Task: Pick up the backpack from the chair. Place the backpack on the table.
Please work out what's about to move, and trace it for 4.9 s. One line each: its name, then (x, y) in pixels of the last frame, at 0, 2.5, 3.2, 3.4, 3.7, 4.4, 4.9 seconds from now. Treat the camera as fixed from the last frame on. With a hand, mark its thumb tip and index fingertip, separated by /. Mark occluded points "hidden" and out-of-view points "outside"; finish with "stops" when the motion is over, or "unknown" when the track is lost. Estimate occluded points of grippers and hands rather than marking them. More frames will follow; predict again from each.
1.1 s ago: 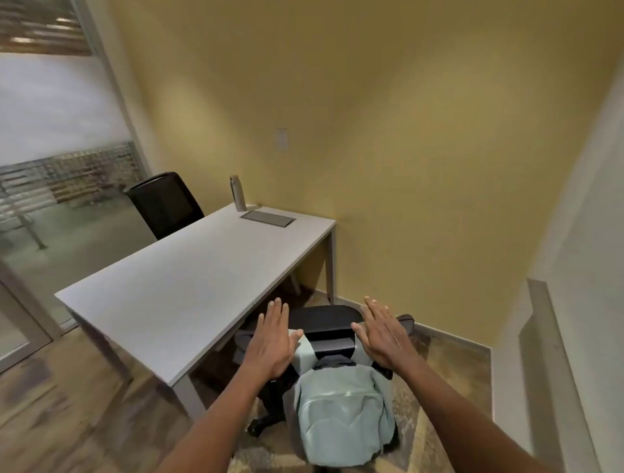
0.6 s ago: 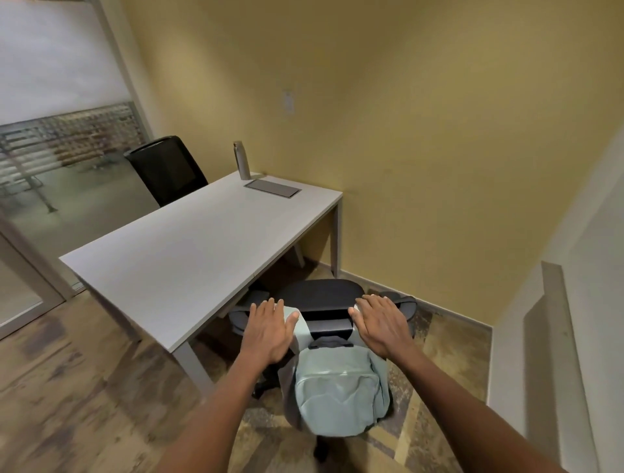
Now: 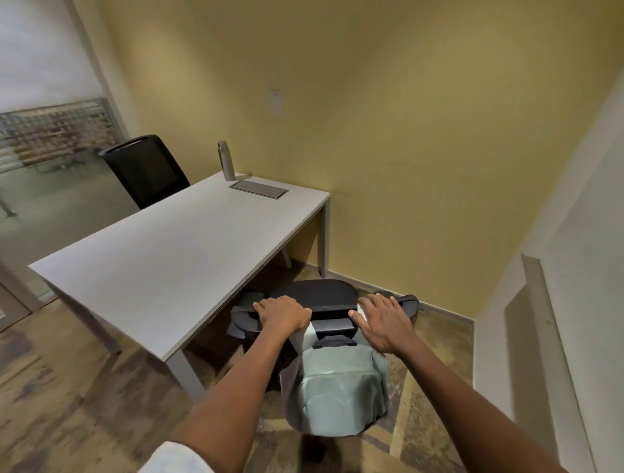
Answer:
pale green and black backpack: (338, 386) (361, 403) (374, 401) (404, 401) (443, 401) (473, 386) (472, 351)
left hand: (307, 309)/(282, 308) (315, 314)/(308, 305) (329, 298)/(312, 293) (342, 292)/(331, 287) (378, 292)/(380, 288) (478, 309)/(446, 294) (484, 258)/(486, 271)
right hand: (353, 310)/(359, 301) (370, 314)/(395, 297) (409, 307)/(410, 330) (434, 301)/(434, 324) (474, 301)/(472, 326) (558, 234)/(545, 270) (550, 220)/(581, 260)

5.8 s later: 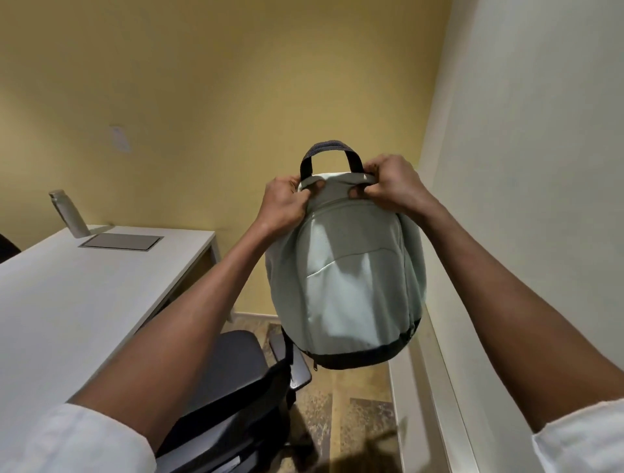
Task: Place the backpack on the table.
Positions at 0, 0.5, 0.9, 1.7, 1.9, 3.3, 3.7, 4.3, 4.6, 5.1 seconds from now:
pale green and black backpack: (347, 271) (298, 229) (269, 227) (243, 205) (235, 206) (171, 201) (163, 206) (173, 201) stops
left hand: (318, 181)/(317, 190) (275, 163)/(278, 164) (248, 168)/(249, 170) (220, 161)/(220, 160) (211, 160)/(214, 158) (144, 191)/(131, 206) (139, 205)/(132, 220) (173, 205)/(163, 218) (180, 212)/(163, 220) (178, 217)/(160, 218)
right hand: (351, 193)/(358, 187) (301, 173)/(305, 167) (269, 175)/(266, 167) (236, 164)/(228, 156) (227, 163)/(221, 157) (156, 159)/(160, 163) (159, 165)/(163, 167) (165, 159)/(153, 151) (162, 165)/(149, 158) (176, 176)/(164, 167)

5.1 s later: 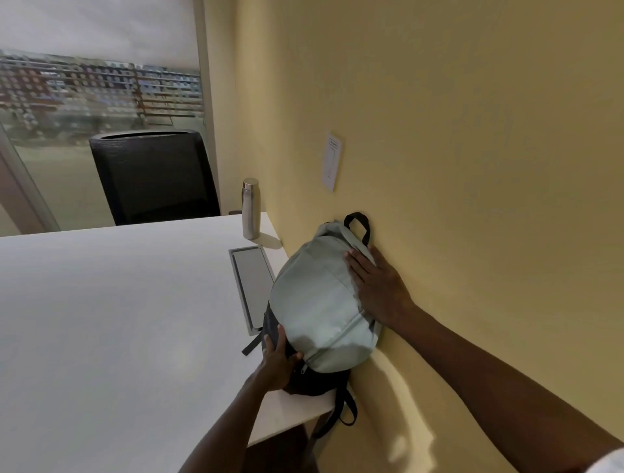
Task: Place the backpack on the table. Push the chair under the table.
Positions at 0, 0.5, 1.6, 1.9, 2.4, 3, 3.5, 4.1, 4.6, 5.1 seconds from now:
left hand: (300, 353)/(280, 325) (283, 321)/(270, 303) outside/(163, 472) outside outside unknown
right hand: (353, 288)/(348, 256) (333, 297)/(336, 262) (357, 472)/(388, 412) outside outside outside unknown

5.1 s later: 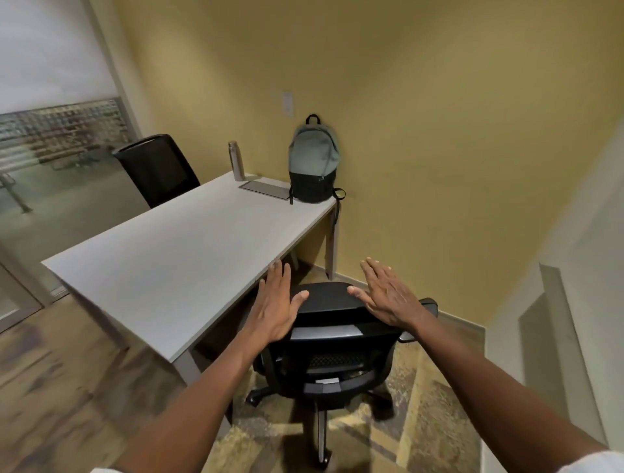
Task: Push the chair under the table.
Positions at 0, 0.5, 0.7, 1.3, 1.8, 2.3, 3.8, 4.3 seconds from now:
black office chair with armrests: (329, 341) (329, 341) (329, 341) (329, 341) (329, 341) (329, 341) (283, 293) (279, 288)
left hand: (306, 291)/(284, 263) (319, 342)/(300, 307) (317, 334)/(296, 306) (329, 298)/(299, 285) (319, 269)/(289, 263) (324, 245)/(292, 247) (312, 217)/(284, 226) (308, 214)/(277, 220)
right hand: (352, 288)/(364, 261) (366, 338)/(382, 299) (366, 331)/(377, 297) (366, 293)/(362, 264) (346, 263)/(340, 240) (343, 237)/(331, 220) (324, 207)/(310, 198) (320, 205)/(310, 195)

